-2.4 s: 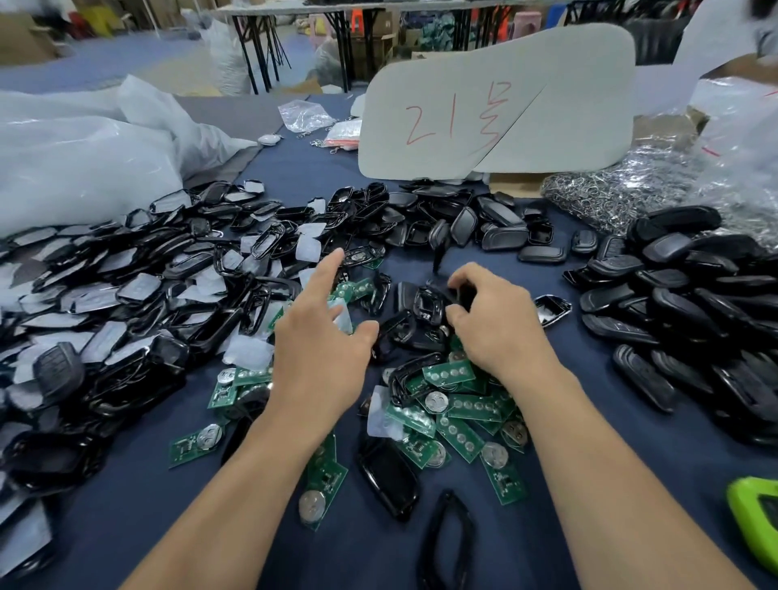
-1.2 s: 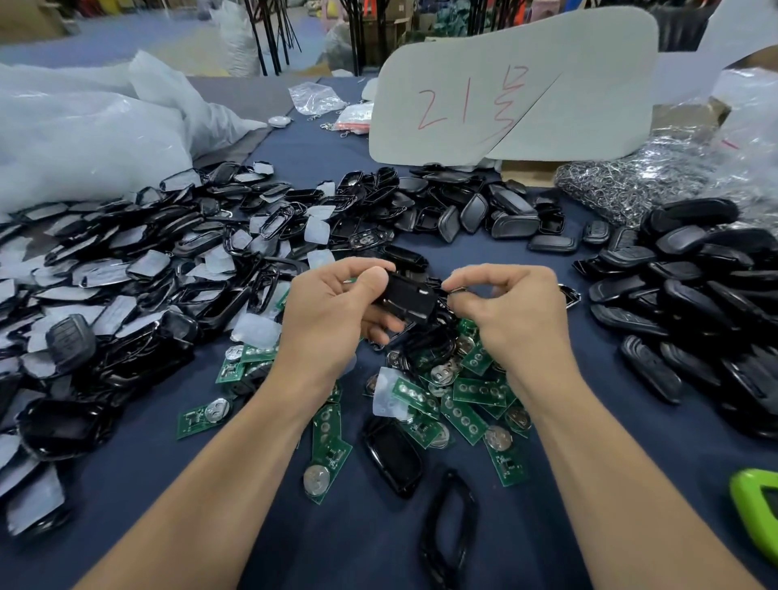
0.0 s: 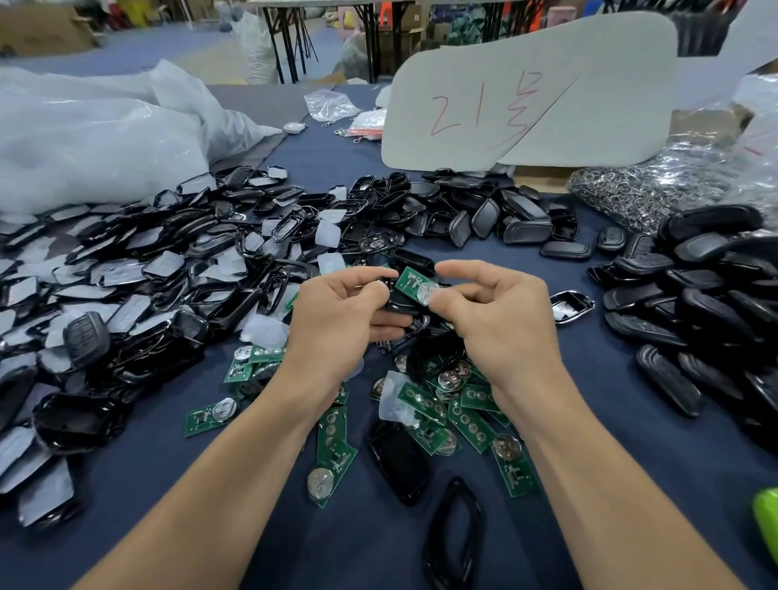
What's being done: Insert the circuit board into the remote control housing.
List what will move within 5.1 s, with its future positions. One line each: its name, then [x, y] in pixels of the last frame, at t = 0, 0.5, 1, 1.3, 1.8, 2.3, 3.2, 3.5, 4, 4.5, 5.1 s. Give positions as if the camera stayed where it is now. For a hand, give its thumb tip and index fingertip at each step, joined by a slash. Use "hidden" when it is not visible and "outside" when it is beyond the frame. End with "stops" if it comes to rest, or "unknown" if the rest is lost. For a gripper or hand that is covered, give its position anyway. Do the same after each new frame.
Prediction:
black remote housing shell: [405, 304] [414, 298] [418, 311] [415, 312] [415, 309] [409, 297] [412, 291] [416, 291] [410, 293] [416, 297] [422, 301]
green circuit board: [417, 287] [451, 261] [416, 292] [422, 298] [419, 297] [417, 298] [420, 298] [419, 301] [418, 299] [428, 303] [430, 306]
left hand: [379, 288]/[399, 278] [379, 290]/[399, 279] [393, 296]/[408, 288] [398, 299]/[408, 289] [403, 297]/[407, 283] [400, 296]/[405, 283] [409, 295]/[405, 279] [410, 299]/[411, 275] [410, 293]/[412, 280] [419, 301]/[415, 292] [426, 329]/[436, 299]
right hand: [430, 292]/[432, 271] [462, 266]/[461, 260] [433, 279]/[435, 282] [442, 284]/[443, 300] [437, 286]/[436, 294] [434, 290]/[435, 301] [435, 285]/[436, 295] [435, 287]/[435, 301] [435, 284]/[437, 308] [442, 285]/[445, 306] [446, 287]/[450, 305]

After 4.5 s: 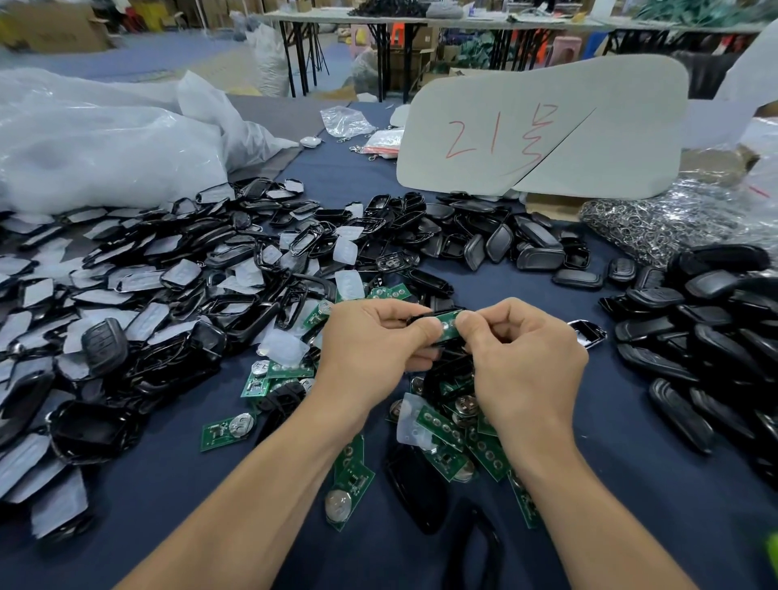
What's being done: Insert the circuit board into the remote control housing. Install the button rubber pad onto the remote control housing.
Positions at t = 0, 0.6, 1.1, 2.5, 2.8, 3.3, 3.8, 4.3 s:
green circuit board: [447, 326] [448, 330] [433, 327] [435, 326] [442, 323] [435, 309] [442, 316] [433, 329]
left hand: [438, 323]/[435, 315] [444, 351]/[458, 324] [435, 338]/[445, 315] [431, 335]/[447, 312] [436, 331]/[444, 308] [424, 321]/[433, 303] [443, 333]/[453, 295] [421, 340]/[443, 320]
right hand: [461, 309]/[464, 330] [465, 311]/[469, 329] [443, 313]/[453, 325] [446, 318]/[441, 324] [455, 307]/[461, 290] [445, 316]/[453, 302] [457, 310]/[471, 325] [442, 324]/[457, 316]

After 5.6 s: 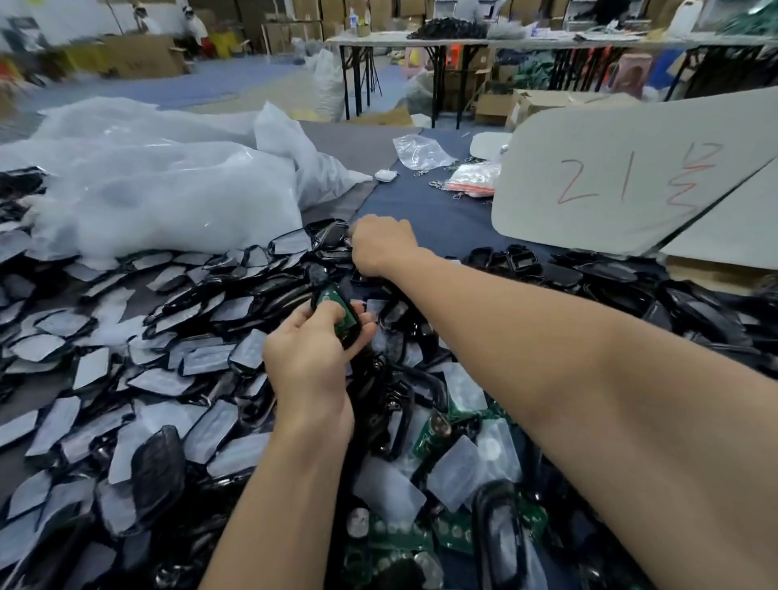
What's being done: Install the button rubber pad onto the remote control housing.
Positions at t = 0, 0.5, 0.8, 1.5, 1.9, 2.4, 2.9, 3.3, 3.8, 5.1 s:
black remote housing shell: [334, 309] [354, 304] [396, 330] [538, 445] [537, 447] [544, 480] [523, 448] [544, 448] [550, 450] [569, 454]
green circuit board: [339, 313] [356, 304] [398, 335] [579, 489] [580, 489] [585, 525] [551, 472] [580, 480] [582, 480] hidden
black remote cover with rubber pad: hidden [342, 240] [509, 330] [592, 447] [584, 428] [598, 465] [614, 447] [622, 439] [590, 446] [583, 458]
left hand: [337, 313]/[347, 310] [356, 308]/[366, 305] [424, 338]/[411, 309] [639, 520]/[639, 487] [645, 495]/[655, 482] [622, 453]/[661, 475] [550, 459]/[607, 459] [576, 459]/[623, 434] [592, 467]/[594, 426] [632, 519]/[663, 479]
right hand: [368, 250]/[358, 246] [368, 241]/[370, 260] [524, 325]/[512, 351] [651, 472]/[626, 472] [630, 472]/[621, 424] [652, 462]/[625, 475] [705, 507]/[641, 450] [717, 493]/[654, 436] [627, 504]/[629, 459] [614, 529]/[623, 464]

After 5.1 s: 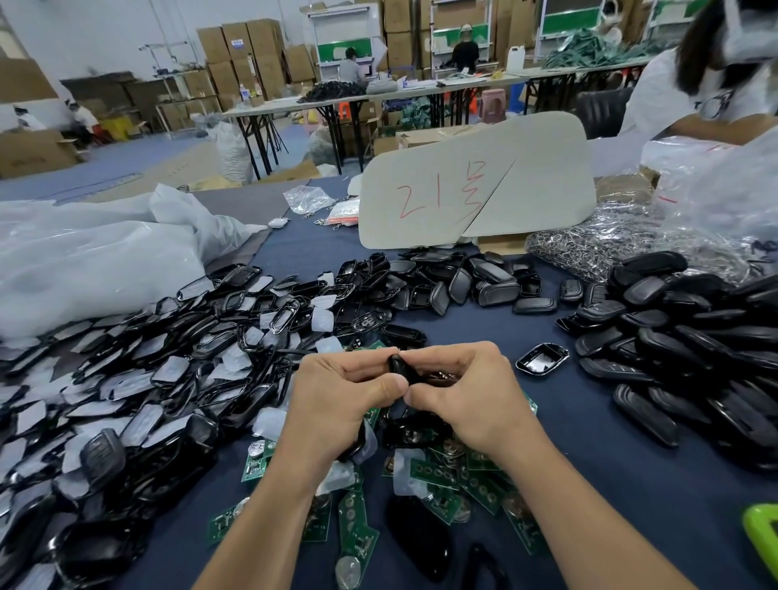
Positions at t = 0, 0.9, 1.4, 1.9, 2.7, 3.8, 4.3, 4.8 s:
black remote housing shell: [396, 370] [405, 379] [390, 354] [375, 374] [718, 288] stops
black remote cover with rubber pad: [405, 370] [410, 379] [396, 354] [380, 373] [718, 284] stops
black remote housing shell: hidden hidden hidden hidden [404, 334] [385, 343] [404, 373] [406, 358]
green circuit board: hidden hidden hidden hidden hidden [481, 401] [481, 396] [440, 351]
left hand: [408, 381]/[407, 350] [398, 367]/[408, 361] [394, 347]/[398, 332] [370, 338]/[404, 344] [378, 348]/[393, 341] [388, 349]/[396, 329] [418, 396]/[418, 344] [408, 373]/[415, 335]
right hand: [404, 393]/[398, 353] [413, 371]/[408, 357] [408, 362]/[399, 348] [388, 380]/[379, 376] [472, 332]/[457, 300] [463, 354]/[462, 367] [487, 383]/[469, 392] [451, 349]/[440, 339]

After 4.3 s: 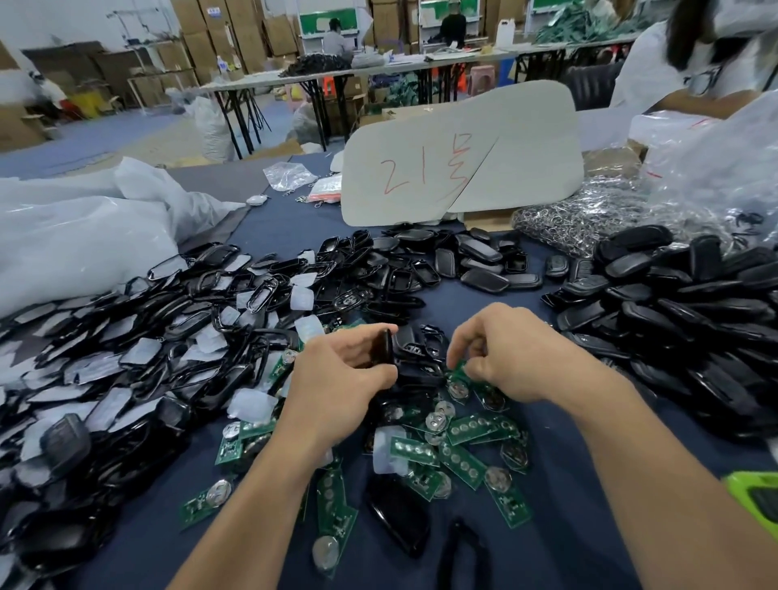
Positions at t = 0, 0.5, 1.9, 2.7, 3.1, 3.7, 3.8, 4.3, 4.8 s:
black remote housing shell: [385, 350] [387, 335] [392, 333] [386, 340] [386, 338] [396, 346] [392, 349] [261, 322] [302, 328]
green circuit board: [464, 372] [423, 328] [407, 335] [396, 350] [393, 349] [394, 348] [391, 353] [260, 320] [304, 329]
left hand: [400, 374]/[400, 321] [390, 350]/[396, 311] [379, 337]/[389, 318] [378, 347]/[388, 330] [393, 357]/[396, 326] [396, 359]/[405, 332] [391, 365]/[406, 342] [272, 344]/[250, 303] [304, 351]/[306, 311]
right hand: [471, 360]/[453, 369] [434, 325]/[422, 315] [408, 334]/[409, 319] [400, 338]/[400, 334] [397, 336]/[400, 332] [397, 346]/[405, 359] [393, 354]/[401, 363] [323, 332]/[304, 332] [152, 410]/[140, 400]

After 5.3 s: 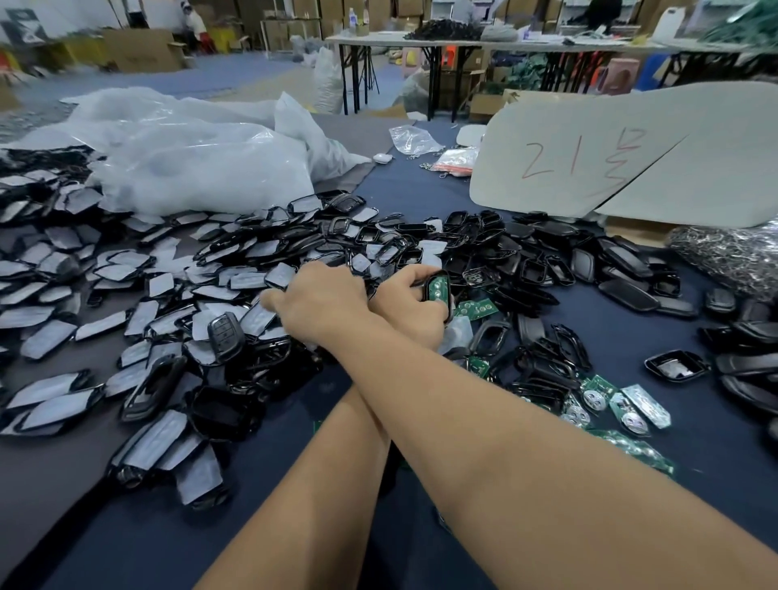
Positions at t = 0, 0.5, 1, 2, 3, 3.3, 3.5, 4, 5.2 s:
black remote housing shell: [438, 293] [429, 289] [442, 294] [479, 303] [485, 314] [492, 300] [501, 315] [526, 338] [536, 340]
green circuit board: [438, 291] [429, 287] [440, 286] [479, 304] [483, 319] [496, 298] [504, 316] [525, 342] hidden
black remote cover with rubber pad: hidden hidden [317, 270] [542, 328] [565, 310] [553, 312] [557, 317] [536, 334] [551, 343]
left hand: [434, 314]/[445, 278] [433, 311]/[431, 270] [436, 314]/[447, 296] [518, 302]/[509, 283] [485, 294]/[514, 290] [496, 304]/[525, 288] [503, 309]/[522, 283] [541, 332]/[542, 322] [520, 317]/[539, 314]
right hand: [275, 297]/[302, 303] [252, 314]/[248, 302] [321, 262]/[328, 256] [543, 329]/[563, 313] [575, 311]/[552, 283] [569, 313]/[536, 290] [567, 314]/[547, 297] [535, 331]/[527, 311] [538, 351]/[528, 307]

